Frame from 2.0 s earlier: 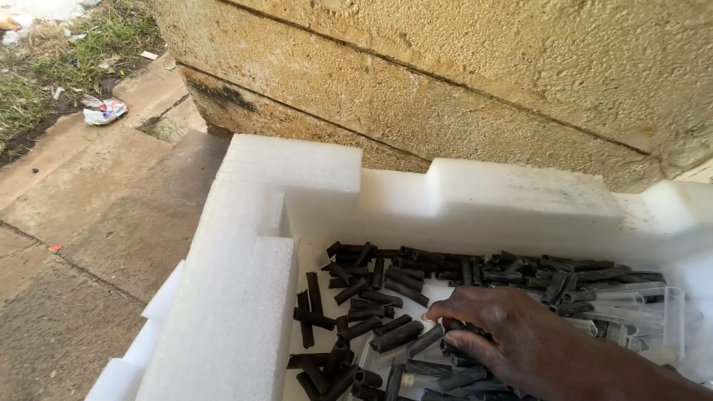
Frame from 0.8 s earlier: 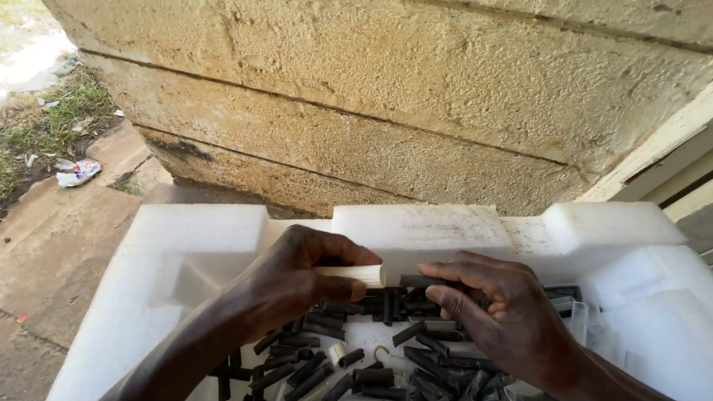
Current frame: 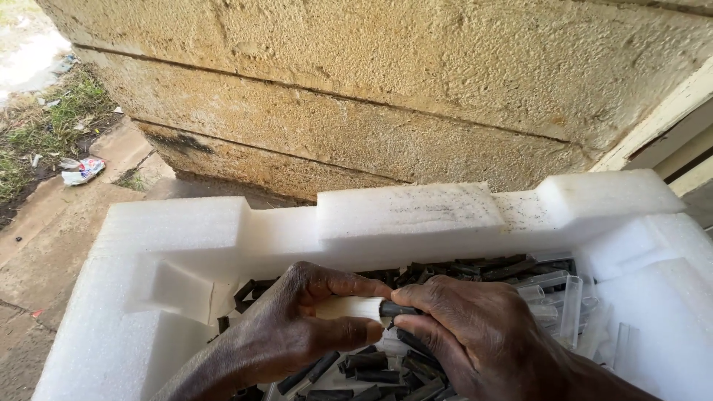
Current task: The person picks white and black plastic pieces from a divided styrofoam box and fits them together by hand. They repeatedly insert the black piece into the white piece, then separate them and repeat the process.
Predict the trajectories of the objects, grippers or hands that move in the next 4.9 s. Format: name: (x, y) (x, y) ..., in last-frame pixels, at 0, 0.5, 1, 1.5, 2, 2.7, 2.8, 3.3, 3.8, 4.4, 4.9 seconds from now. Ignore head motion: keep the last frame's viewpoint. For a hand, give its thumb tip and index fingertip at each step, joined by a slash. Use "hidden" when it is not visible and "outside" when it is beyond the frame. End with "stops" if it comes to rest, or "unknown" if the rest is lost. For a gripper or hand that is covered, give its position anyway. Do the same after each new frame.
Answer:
white ribbed plastic tube: (344, 310) (337, 293) (341, 276) (356, 282) (376, 279) (357, 266) (362, 270) (368, 274) (370, 269) (340, 258) (371, 273)
short black tube: (401, 309) (412, 280) (404, 297) (397, 313) (403, 304) (412, 290) (415, 291) (430, 300) (445, 310) (450, 263) (430, 267)
left hand: (383, 329)/(401, 303) (362, 272)/(365, 291) (335, 237)/(338, 258) (338, 239)/(333, 270) (351, 262)/(353, 284) (326, 244)/(343, 266) (330, 247)/(344, 271) (337, 254)/(354, 274) (329, 247)/(351, 271) (308, 241)/(309, 247) (341, 263)/(354, 272)
right hand: (399, 323)/(395, 297) (417, 294)/(413, 285) (369, 344)/(363, 335) (372, 329)/(374, 294) (389, 307)/(390, 276) (402, 303)/(401, 274) (407, 300)/(400, 280) (410, 298)/(405, 290) (428, 285)/(419, 275) (452, 260)/(450, 255) (424, 273)/(411, 255)

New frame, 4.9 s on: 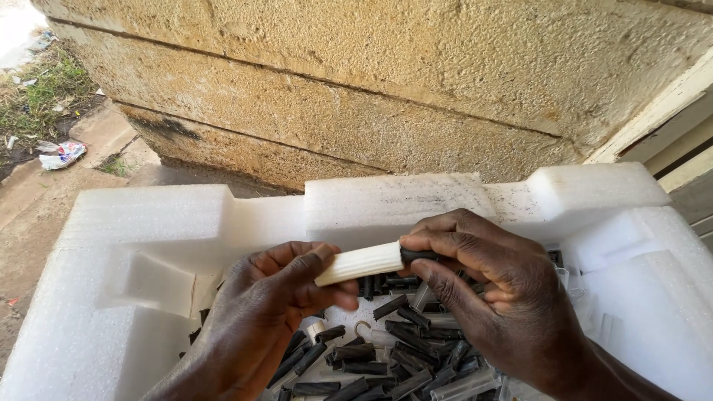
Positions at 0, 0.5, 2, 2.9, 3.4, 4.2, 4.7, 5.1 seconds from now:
white ribbed plastic tube: (360, 263) (353, 310) hidden (337, 329) (340, 344) (344, 331) stops
short black tube: (421, 257) (390, 300) (355, 267) (370, 288) (375, 302) (372, 301) (370, 301) (379, 302)
left hand: (329, 252)/(343, 262) (373, 323)/(408, 296) (351, 280)/(368, 296) (368, 292)/(375, 342) (360, 306)/(381, 344) (364, 294)/(381, 353) (374, 316)/(361, 337) (370, 338)/(369, 318)
right hand: (414, 263)/(401, 245) (387, 311)/(385, 280) (416, 344)/(391, 326) (408, 318)/(405, 294) (411, 325)/(403, 312) (399, 319)/(394, 307) (395, 320)/(397, 307) (386, 325)/(393, 308)

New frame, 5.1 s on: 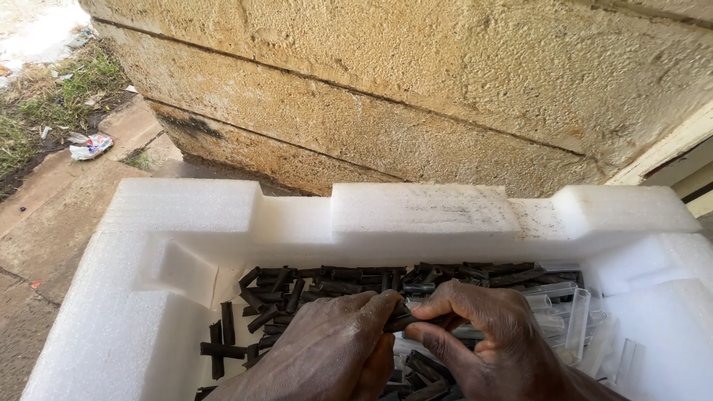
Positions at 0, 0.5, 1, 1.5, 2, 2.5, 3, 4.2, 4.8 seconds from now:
white ribbed plastic tube: (366, 331) (366, 336) (365, 340) (367, 343) (368, 347) hidden hidden hidden hidden
short black tube: (407, 321) (399, 329) (390, 324) (420, 322) (391, 336) (393, 334) (390, 337) hidden hidden
left hand: (388, 344)/(388, 324) (378, 352)/(384, 360) (378, 338)/(393, 343) (397, 349)/(397, 362) (386, 352)/(399, 349) (379, 358)/(393, 355) (368, 361)/(403, 309) (386, 360)/(391, 251) (388, 361)/(403, 237)
right hand: (406, 331)/(414, 315) (405, 337)/(416, 329) (397, 331)/(404, 327) (414, 344)/(399, 318) (407, 342)/(403, 329) (406, 338)/(405, 333) (407, 349)/(387, 326) (394, 322)/(383, 321) (407, 308)/(394, 315)

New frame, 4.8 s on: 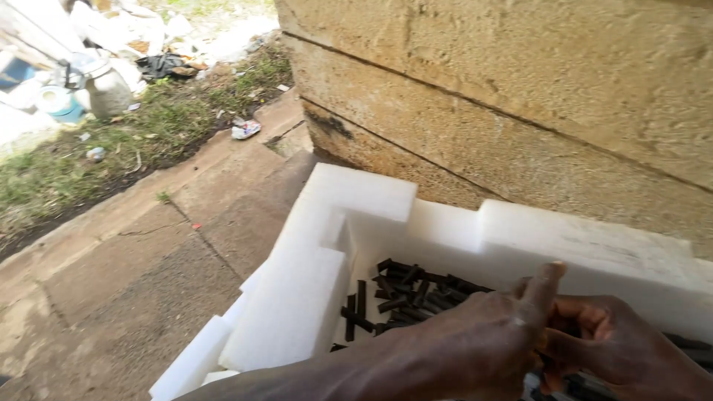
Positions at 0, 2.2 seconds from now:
foam box of black and clear tubes: (513, 340) (420, 329)
left hand: (528, 381)/(561, 265) outside
right hand: (539, 340)/(516, 343) (494, 343)/(488, 332)

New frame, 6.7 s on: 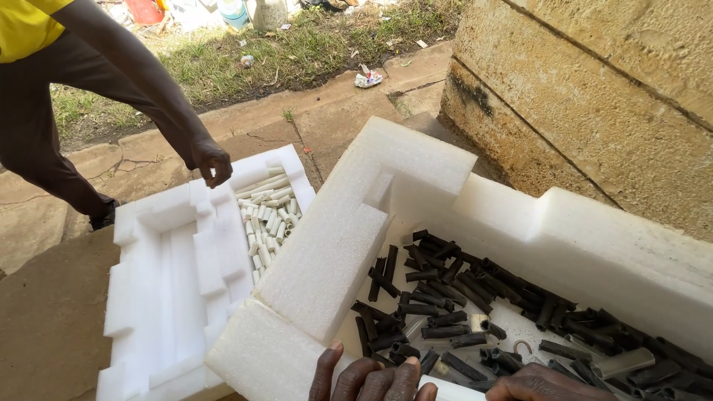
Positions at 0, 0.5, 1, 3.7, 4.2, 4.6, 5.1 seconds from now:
white ribbed plastic tube: hidden hidden (459, 391) hidden (398, 243) (400, 256) (335, 237)
short black tube: hidden hidden hidden hidden (439, 245) (402, 239) (361, 233)
short black tube: hidden hidden hidden hidden (446, 249) (409, 240) (369, 230)
foam box of black and clear tubes: (518, 329) (519, 328) (521, 327) (396, 220) stops
left hand: (425, 378)/(412, 374) (427, 377)/(414, 372) (433, 379)/(418, 375) (347, 208)/(356, 202) (409, 234)/(408, 227) (415, 249)/(411, 259) (346, 241)/(348, 236)

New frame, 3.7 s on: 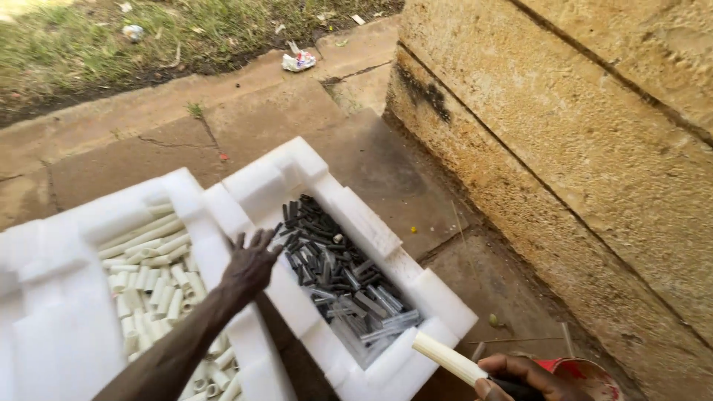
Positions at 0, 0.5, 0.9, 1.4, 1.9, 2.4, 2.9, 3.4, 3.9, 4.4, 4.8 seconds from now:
white ribbed plastic tube: hidden outside outside (229, 392) outside outside outside outside outside outside outside
short black tube: hidden outside (346, 397) (276, 379) (216, 363) (234, 377) (249, 388) outside (203, 358) (160, 398) outside
short black tube: hidden outside (358, 398) (289, 372) (230, 350) hidden hidden hidden (220, 342) (189, 380) (220, 393)
foam box of white tubes: (167, 306) (167, 306) (167, 306) (167, 306) (170, 336) (163, 365) (136, 380) stops
empty white foam box: (28, 329) (28, 329) (28, 329) (28, 329) (28, 329) (28, 329) outside outside outside stops
left hand: (270, 262)/(284, 250) outside outside outside/(255, 381) outside outside outside outside outside/(80, 378) (126, 386)/outside (173, 381)/outside

